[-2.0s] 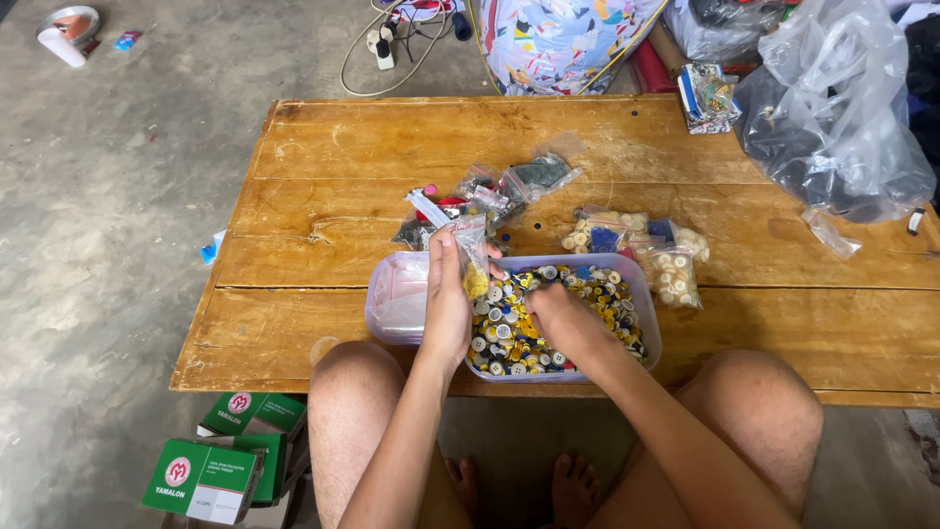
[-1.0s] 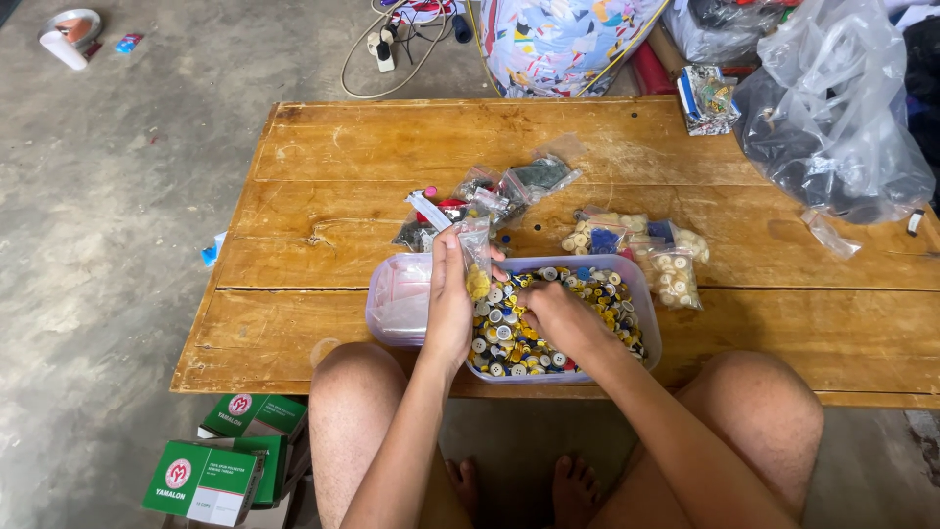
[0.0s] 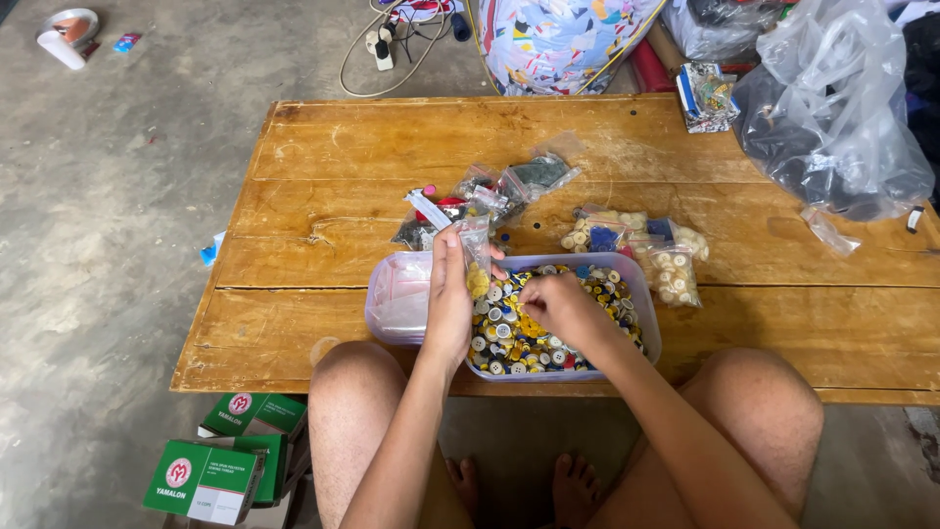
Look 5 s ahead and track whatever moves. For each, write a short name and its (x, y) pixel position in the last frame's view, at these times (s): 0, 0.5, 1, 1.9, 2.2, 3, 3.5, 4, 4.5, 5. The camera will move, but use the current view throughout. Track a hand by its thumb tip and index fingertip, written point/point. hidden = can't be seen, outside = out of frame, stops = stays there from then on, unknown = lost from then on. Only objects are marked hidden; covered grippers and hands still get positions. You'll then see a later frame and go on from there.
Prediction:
small clear zip bag of yellow buttons: (476, 260) (494, 271) (498, 271) (507, 271) (492, 270) stops
left hand: (447, 238)/(472, 229) (529, 273)/(515, 249) (533, 278)/(522, 252) (529, 269)/(536, 259) (472, 236)/(511, 246) (467, 236)/(509, 254) stops
right hand: (526, 309)/(519, 307) (544, 283)/(532, 269) (544, 267)/(536, 254) (549, 265)/(527, 253) (548, 261)/(537, 246) (519, 308)/(506, 303) (518, 309)/(510, 303) (524, 308)/(515, 298) (518, 298)/(513, 296) (513, 307)/(515, 296)

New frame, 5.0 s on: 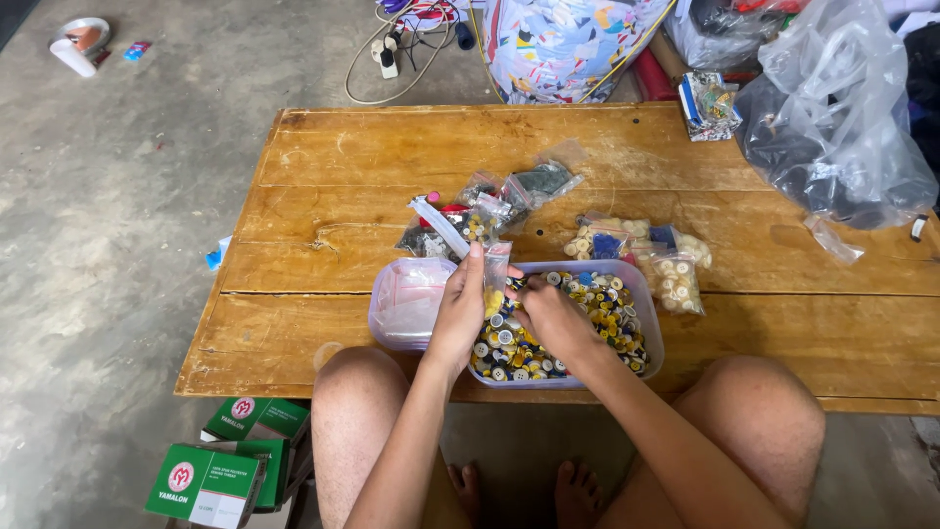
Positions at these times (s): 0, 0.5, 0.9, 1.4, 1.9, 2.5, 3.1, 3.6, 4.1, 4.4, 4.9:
small clear zip bag of yellow buttons: (495, 281) (495, 280) (495, 280) (496, 279) (505, 277) (515, 282) (495, 281) (483, 280) stops
left hand: (474, 245)/(513, 263) (472, 246)/(509, 261) (474, 248)/(510, 265) (476, 243)/(514, 265) (509, 259)/(518, 245) (547, 294)/(525, 255) (471, 245)/(509, 252) (449, 245)/(494, 256) (450, 243)/(493, 254) (452, 244)/(496, 253) (448, 242)/(498, 248)
right hand: (516, 314)/(518, 303) (520, 315)/(519, 305) (519, 313)/(520, 306) (521, 312)/(519, 306) (561, 262)/(549, 254) (549, 265)/(538, 255) (561, 268)/(555, 266) (557, 305)/(556, 302) (537, 305)/(527, 302) (539, 299)/(531, 284) (566, 309)/(569, 307)

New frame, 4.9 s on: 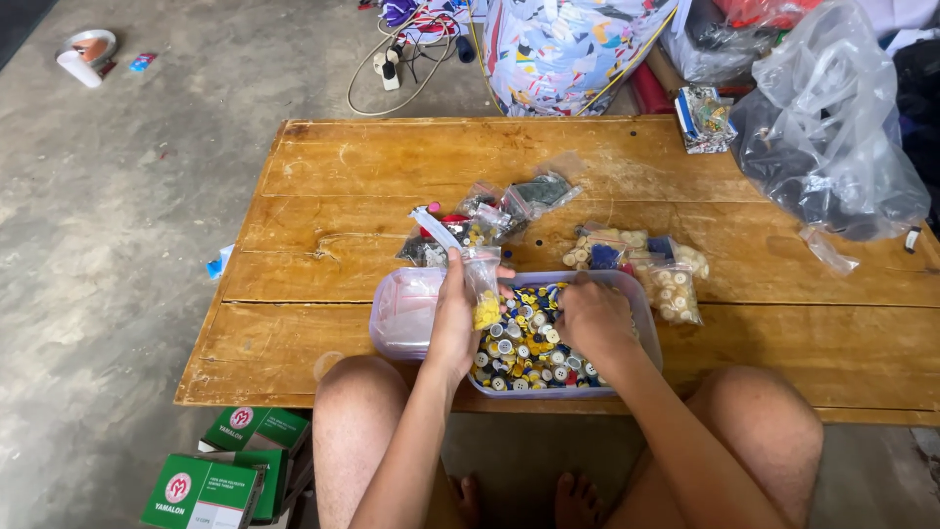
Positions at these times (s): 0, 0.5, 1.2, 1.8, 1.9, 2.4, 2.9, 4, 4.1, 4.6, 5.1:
left hand: (449, 251)/(497, 257) (452, 248)/(502, 261) (452, 250)/(492, 256) (453, 251)/(489, 255) (453, 251)/(488, 256) (452, 252)/(486, 256) (450, 251)/(488, 256) (452, 250)/(485, 259) (455, 249)/(487, 258) (477, 253)/(492, 258) (503, 267)/(495, 260)
right hand: (564, 318)/(568, 317) (531, 306)/(529, 306) (532, 299)/(525, 294) (534, 313)/(528, 313) (535, 312)/(527, 312) (532, 307)/(526, 304) (524, 302)/(516, 296) (530, 314)/(526, 311) (529, 312)/(525, 311) (522, 316)/(518, 312) (525, 304)/(519, 297)

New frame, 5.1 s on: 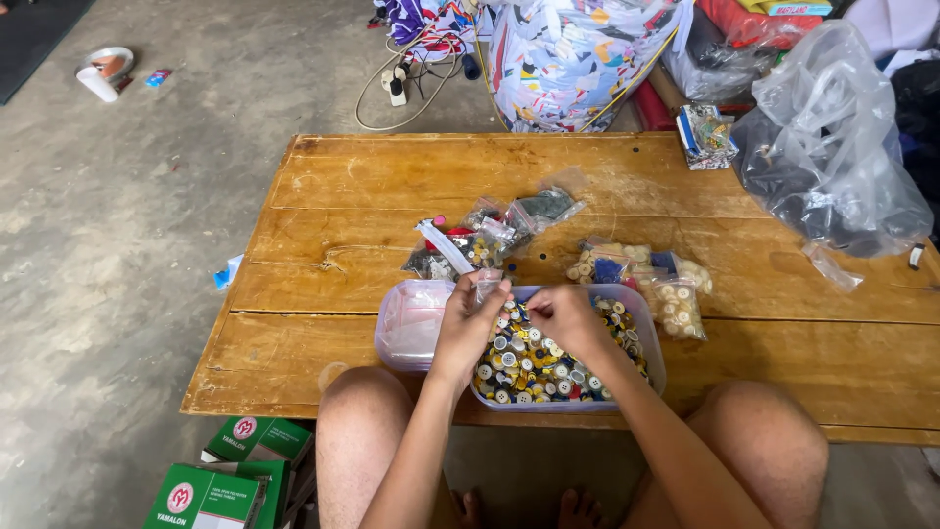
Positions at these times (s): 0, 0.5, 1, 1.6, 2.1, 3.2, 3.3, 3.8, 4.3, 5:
small clear zip bag of yellow buttons: (488, 297) (500, 295) (503, 300) (518, 313) (522, 313) (496, 302) (489, 302) (510, 282) (531, 300) (529, 272)
small yellow button: hidden (532, 300) (548, 281) (550, 294) (545, 296) hidden hidden hidden hidden hidden
left hand: (507, 280)/(499, 272) (532, 293)/(517, 278) (533, 296)/(525, 283) (546, 303)/(555, 294) (553, 313)/(554, 291) (477, 271)/(512, 277) (461, 265)/(506, 268) (493, 241)/(528, 256) (542, 277)/(552, 286) (521, 242)/(541, 264)
right hand: (529, 316)/(523, 309) (537, 305)/(531, 292) (555, 289)/(548, 275) (559, 304)/(551, 286) (553, 304)/(544, 287) (584, 302)/(572, 292) (585, 317)/(581, 311) (575, 362)/(575, 337) (566, 348)/(564, 327) (577, 354)/(577, 347)

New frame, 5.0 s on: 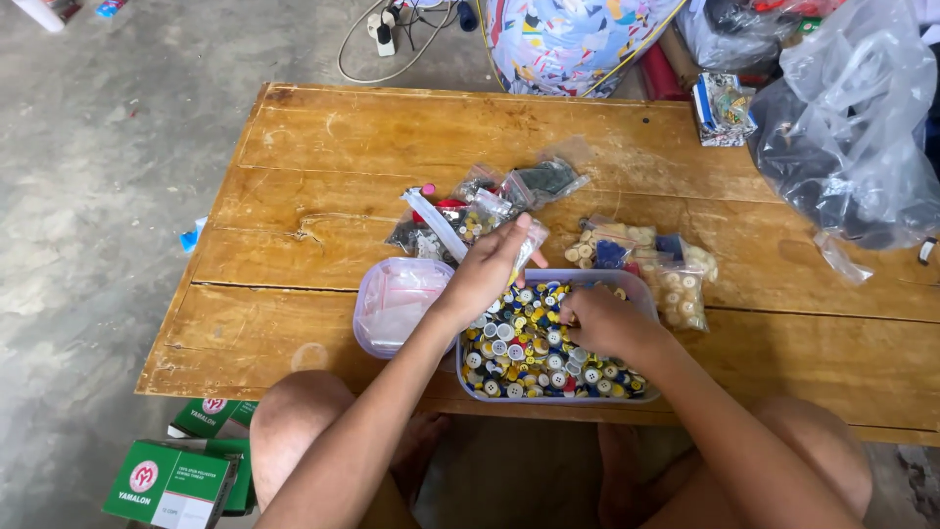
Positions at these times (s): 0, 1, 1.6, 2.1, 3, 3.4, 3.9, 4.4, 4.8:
small clear zip bag of yellow buttons: (526, 250) (530, 268) (524, 259) (526, 261) (523, 258) (523, 256) (522, 260) (538, 264) (543, 261)
left hand: (519, 217)/(539, 241) (550, 278)/(545, 252) (547, 264)/(542, 255) (547, 268)/(539, 261) (543, 251)/(539, 271) (552, 248)/(534, 263) (556, 255)/(540, 259) (562, 280)/(549, 247) (556, 260)/(558, 255)
right hand: (569, 335)/(568, 327) (555, 311)/(557, 306) (547, 317)/(538, 308) (551, 320)/(547, 312) (548, 297)/(533, 287) (562, 297)/(553, 290) (538, 309)/(543, 306) (572, 254)/(565, 243) (565, 252)/(550, 247)

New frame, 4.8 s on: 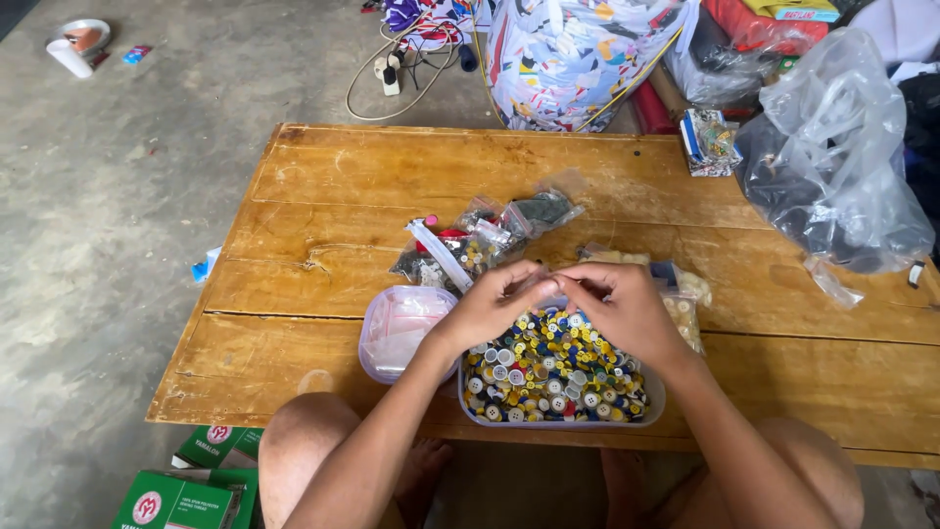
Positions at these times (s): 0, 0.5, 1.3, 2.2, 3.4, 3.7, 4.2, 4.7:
small clear zip bag of yellow buttons: (540, 289) (531, 302) (548, 267) (511, 251) (522, 267) (534, 276) (536, 280) (521, 282)
small yellow button: hidden hidden hidden hidden (571, 271) (579, 251) hidden hidden
left hand: (553, 288)/(554, 283) (553, 267)/(565, 279) (551, 296)/(547, 277) (528, 261)/(523, 252) (514, 235)/(539, 250) (533, 255)/(547, 258) (538, 255)/(551, 264) (529, 255)/(542, 263)
right hand: (561, 281)/(546, 276) (556, 280)/(551, 282) (556, 282)/(548, 272) (577, 315)/(574, 315) (572, 282)/(569, 263) (578, 263)/(579, 242) (566, 269)/(559, 260) (584, 251)/(577, 238)

